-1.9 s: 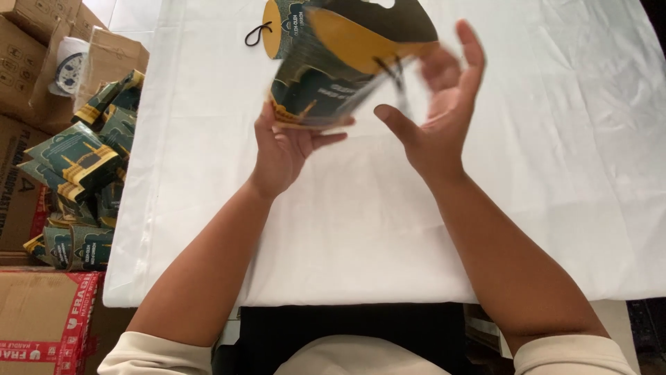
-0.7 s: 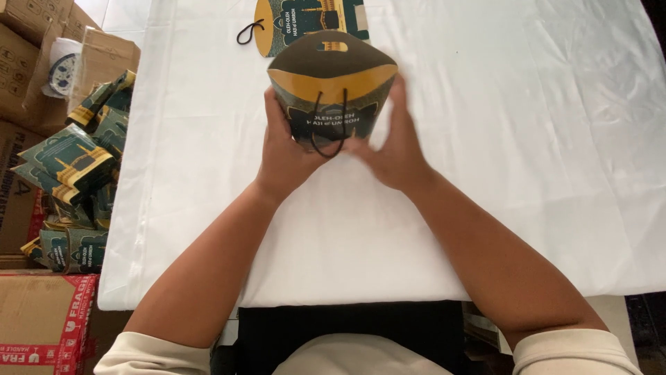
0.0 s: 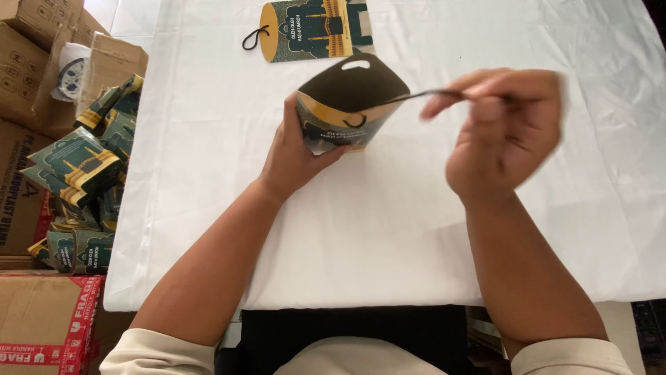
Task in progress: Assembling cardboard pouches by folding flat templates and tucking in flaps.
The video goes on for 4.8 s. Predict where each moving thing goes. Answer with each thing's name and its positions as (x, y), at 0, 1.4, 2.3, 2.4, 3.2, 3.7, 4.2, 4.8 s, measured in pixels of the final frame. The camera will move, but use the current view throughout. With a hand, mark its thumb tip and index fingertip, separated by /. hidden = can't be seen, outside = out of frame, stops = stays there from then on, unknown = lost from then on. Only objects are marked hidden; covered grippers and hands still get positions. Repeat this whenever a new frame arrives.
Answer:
green and gold cardboard pouch: (346, 107) (340, 113) (342, 114) (343, 113) (345, 118) (342, 117) (355, 108) (155, 72)
left hand: (347, 147)/(310, 92) (321, 115)/(323, 95) (323, 122)/(298, 101) (323, 121)/(298, 101) (314, 112)/(307, 111) (325, 106)/(337, 89) (325, 104)/(333, 88) (97, 110)/(68, 93)
right hand: (487, 94)/(478, 94) (367, 115)/(359, 95) (372, 109)/(372, 96) (372, 110)/(372, 95) (371, 109)/(382, 102) (353, 110)/(337, 86) (364, 116)/(378, 80) (339, 143)/(349, 75)

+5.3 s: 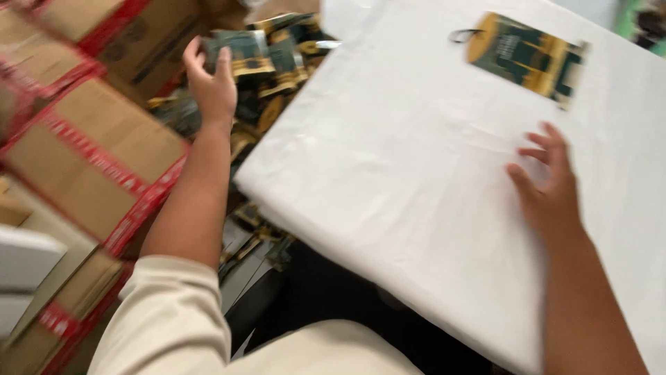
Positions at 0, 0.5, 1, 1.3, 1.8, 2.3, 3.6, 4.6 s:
green and gold cardboard pouch: (526, 57) (526, 57) (538, 44) (587, 68) (564, 100) (576, 116) (588, 110) (594, 121)
left hand: (222, 52)/(201, 39) (494, 132)/(493, 113) (491, 130)/(490, 112) (460, 56)/(454, 44) (511, 103)/(523, 84) (522, 104)/(530, 99) (556, 143)/(552, 65) (544, 130)/(552, 119)
right hand: (511, 165)/(543, 127) (511, 129)/(523, 120) (545, 77)/(531, 66) (626, 89)/(613, 91) (615, 131)/(624, 119) (599, 133)/(636, 112) (601, 136)/(619, 126) (591, 147)/(577, 130)

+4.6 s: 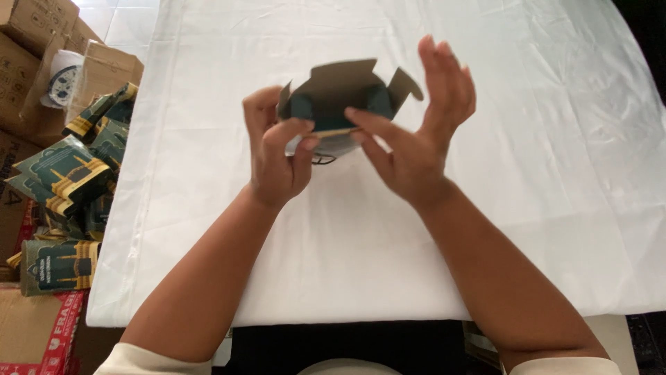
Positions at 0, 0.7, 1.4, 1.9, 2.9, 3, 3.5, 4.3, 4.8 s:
green and gold cardboard pouch: (341, 107) (326, 103) (337, 106) (340, 104) (340, 100) (339, 101) (338, 102) (348, 100) (356, 119)
left hand: (307, 138)/(307, 124) (296, 107)/(308, 81) (317, 139)/(323, 129) (325, 138)/(326, 130) (350, 149)/(344, 126) (350, 146)/(346, 123) (349, 152)/(329, 130) (317, 122)/(306, 103) (325, 138)/(328, 116)
right hand: (357, 127)/(346, 113) (339, 140)/(337, 122) (343, 139)/(341, 122) (337, 131)/(336, 124) (364, 140)/(360, 125) (362, 138)/(366, 130) (358, 140)/(353, 134) (409, 80)/(405, 81) (362, 124)/(363, 112)

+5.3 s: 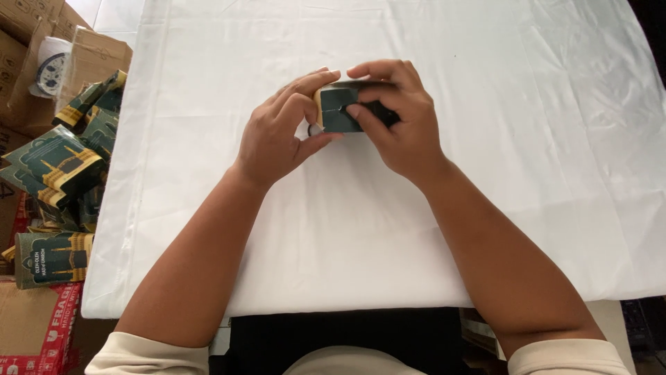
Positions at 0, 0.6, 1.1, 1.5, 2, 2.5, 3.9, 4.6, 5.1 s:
green and gold cardboard pouch: (354, 107) (352, 105) (342, 96) (330, 103) (319, 99) (330, 86) (346, 111) (343, 111) (330, 102)
left hand: (340, 129)/(310, 123) (334, 125)/(311, 121) (339, 128)/(330, 91) (341, 122)/(344, 102) (333, 116)/(332, 102) (311, 105)/(290, 73) (336, 150)/(327, 125) (335, 151)/(322, 118) (335, 145)/(275, 51)
right hand: (355, 102)/(351, 104) (355, 116)/(350, 109) (367, 98)/(359, 86) (356, 106)/(339, 86) (346, 109)/(344, 92) (355, 100)/(368, 72) (341, 125)/(357, 93) (345, 120)/(351, 94) (348, 126)/(364, 67)

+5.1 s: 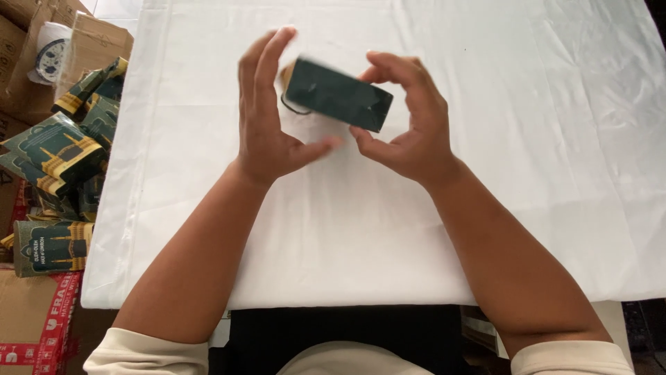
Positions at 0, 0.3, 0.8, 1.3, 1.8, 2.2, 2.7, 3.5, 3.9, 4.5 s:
green and gold cardboard pouch: (337, 94) (344, 100) (324, 55) (374, 57) (351, 93) (345, 104) (341, 105) (342, 108) (341, 97) (347, 93)
left hand: (342, 138)/(282, 38) (334, 131)/(308, 79) (309, 88)/(275, 35) (347, 112)/(307, 58) (359, 144)/(328, 60) (351, 141)/(330, 72) (346, 138)/(335, 84) (353, 142)/(337, 88) (352, 135)/(321, 64) (316, 99)/(325, 74)
right hand: (355, 119)/(374, 57) (357, 123)/(371, 70) (371, 97)/(407, 51) (404, 60)/(420, 30) (352, 142)/(380, 36) (375, 123)/(373, 116) (365, 118)/(372, 103) (367, 88)/(364, 83) (380, 99)/(383, 78) (371, 97)/(370, 72)

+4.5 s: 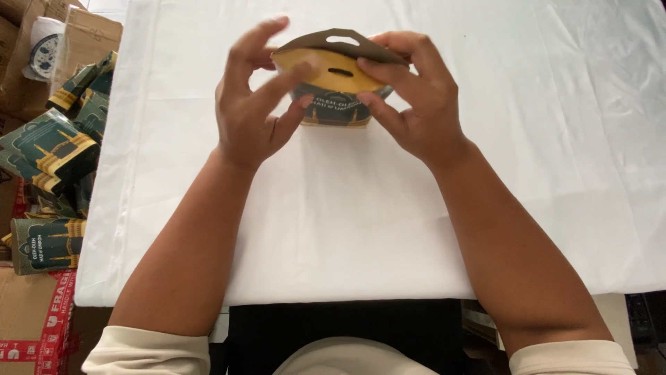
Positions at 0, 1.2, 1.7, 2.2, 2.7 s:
green and gold cardboard pouch: (337, 83) (334, 92) (333, 100) (330, 100) (339, 98)
left hand: (305, 90)/(315, 63) (313, 90)/(241, 18) (303, 80)/(297, 85) (312, 80)/(328, 64) (313, 79)/(327, 66)
right hand: (363, 87)/(361, 61) (371, 81)/(384, 43) (373, 77)/(378, 75) (348, 100)/(329, 61) (363, 94)/(369, 60)

